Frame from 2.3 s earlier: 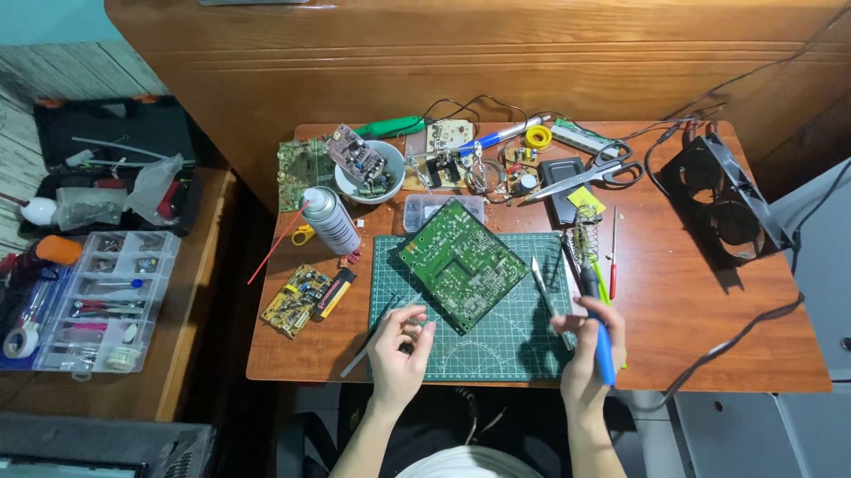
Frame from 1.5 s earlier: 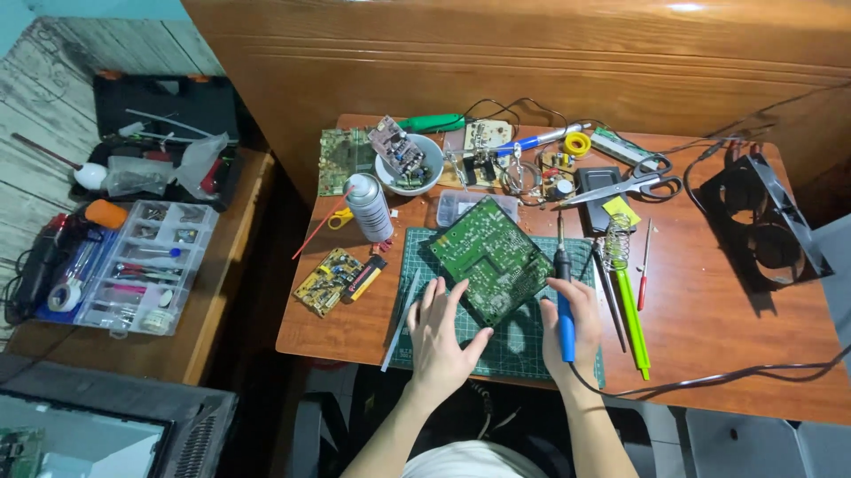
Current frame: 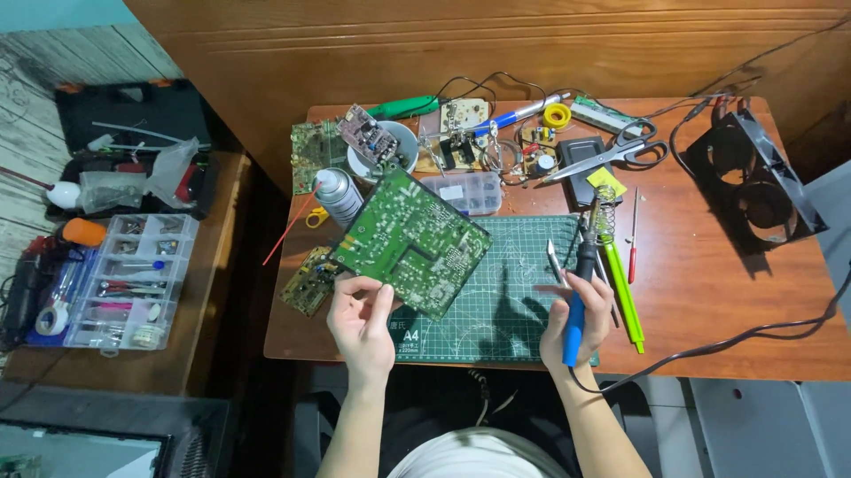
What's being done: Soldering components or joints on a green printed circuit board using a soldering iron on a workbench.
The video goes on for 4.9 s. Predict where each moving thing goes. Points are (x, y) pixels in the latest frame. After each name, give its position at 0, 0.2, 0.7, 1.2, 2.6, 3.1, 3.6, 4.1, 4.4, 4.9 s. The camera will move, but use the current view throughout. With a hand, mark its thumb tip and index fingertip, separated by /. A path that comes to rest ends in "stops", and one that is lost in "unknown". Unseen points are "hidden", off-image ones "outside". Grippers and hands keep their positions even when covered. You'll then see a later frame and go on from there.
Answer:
large green printed circuit board: (411, 243) (400, 238) (411, 245) (414, 248) (460, 268) (460, 262) stops
blue-handled soldering iron with black collar: (581, 281) (565, 280) (531, 262) (526, 255) (543, 308) (540, 322) (546, 342) (540, 338) (534, 346) (539, 352)
left hand: (384, 287)/(376, 290) (377, 281)/(369, 291) (386, 283)/(378, 293) (392, 288)/(381, 291) (426, 282)/(418, 274) (418, 273)/(429, 261) (451, 302)/(436, 254) (451, 305)/(422, 253) (450, 307)/(409, 249) (448, 308)/(427, 259)
right hand: (561, 303)/(569, 277) (537, 290)/(535, 277) (517, 282)/(514, 288) (517, 283)/(515, 293) (530, 314)/(535, 295) (535, 328)/(533, 299) (528, 332)/(534, 317) (518, 334)/(528, 315) (506, 338)/(522, 325) (516, 336)/(526, 330)

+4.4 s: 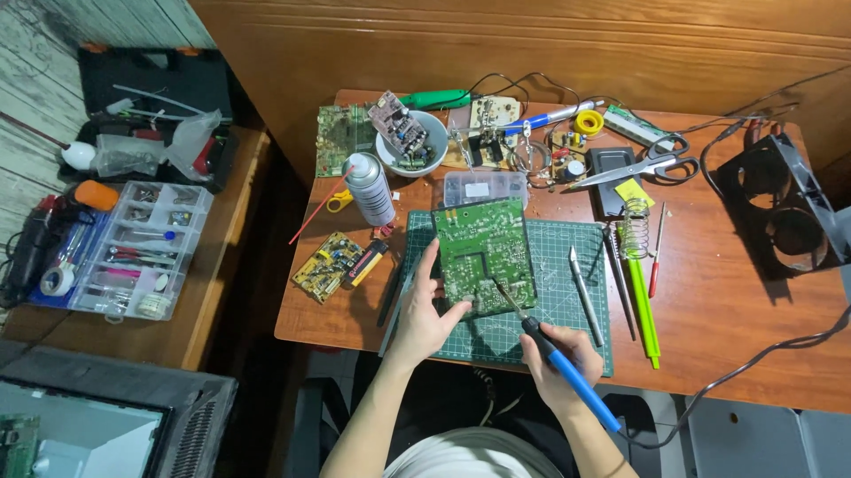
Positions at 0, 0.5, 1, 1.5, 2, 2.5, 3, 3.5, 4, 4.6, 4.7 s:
left hand: (469, 304)/(435, 242) (467, 305)/(453, 254) (467, 307)/(456, 260) (466, 307)/(458, 260) (466, 307)/(459, 262) (466, 308)/(458, 262) (465, 306)/(465, 267) stops
right hand: (524, 341)/(542, 329) (535, 340)/(546, 335) (526, 349)/(542, 346) (530, 347)/(543, 345) (530, 344)/(544, 348) (537, 346)/(548, 349) (533, 347)/(545, 348) stops

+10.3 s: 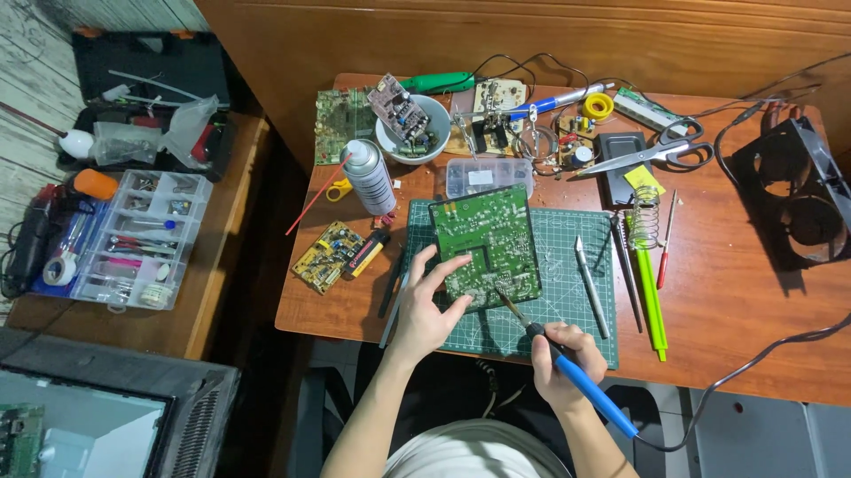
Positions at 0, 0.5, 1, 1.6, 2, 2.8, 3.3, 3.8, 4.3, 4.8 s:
large green printed circuit board: (485, 248) (484, 249) (484, 249) (486, 251) (484, 249) (484, 250) (483, 249) (483, 249) (464, 239) (458, 233)
blue-handled soldering iron with black collar: (561, 361) (560, 358) (560, 358) (565, 359) (561, 346) (556, 347) (555, 348) (569, 346) (626, 342) (610, 340)
left hand: (468, 297)/(467, 259) (468, 297)/(467, 259) (468, 297)/(467, 258) (468, 297)/(467, 260) (467, 298)/(467, 258) (467, 299)/(466, 259) (467, 299)/(467, 259) (468, 298)/(466, 259) (446, 286)/(434, 258) (435, 274)/(410, 253)
right hand: (540, 338)/(548, 338) (538, 337)/(548, 336) (538, 337)/(548, 336) (544, 337)/(551, 338) (537, 323)/(547, 325) (529, 325)/(540, 326) (529, 325)/(540, 327) (546, 325)/(554, 323) (613, 311)/(620, 318) (591, 308)/(597, 314)

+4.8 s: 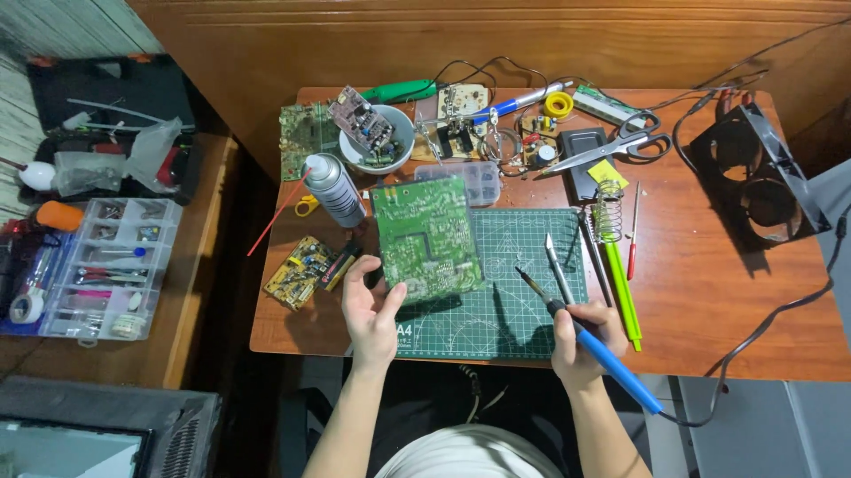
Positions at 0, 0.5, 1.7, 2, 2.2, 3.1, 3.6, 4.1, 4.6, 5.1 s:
large green printed circuit board: (427, 240) (435, 221) (462, 248) (465, 252) stops
blue-handled soldering iron with black collar: (582, 335) (585, 346) (576, 335) (534, 342) stops
left hand: (406, 283)/(380, 263) (417, 267)/(378, 236) (444, 301)/(421, 247) (454, 310)/(428, 251) (449, 307)/(438, 259) (450, 310)/(444, 268) stops
right hand: (562, 304)/(569, 310) (562, 314)/(571, 321) (559, 305)/(568, 308) (510, 313)/(519, 314) (511, 326)/(520, 320) (511, 327)/(519, 328) stops

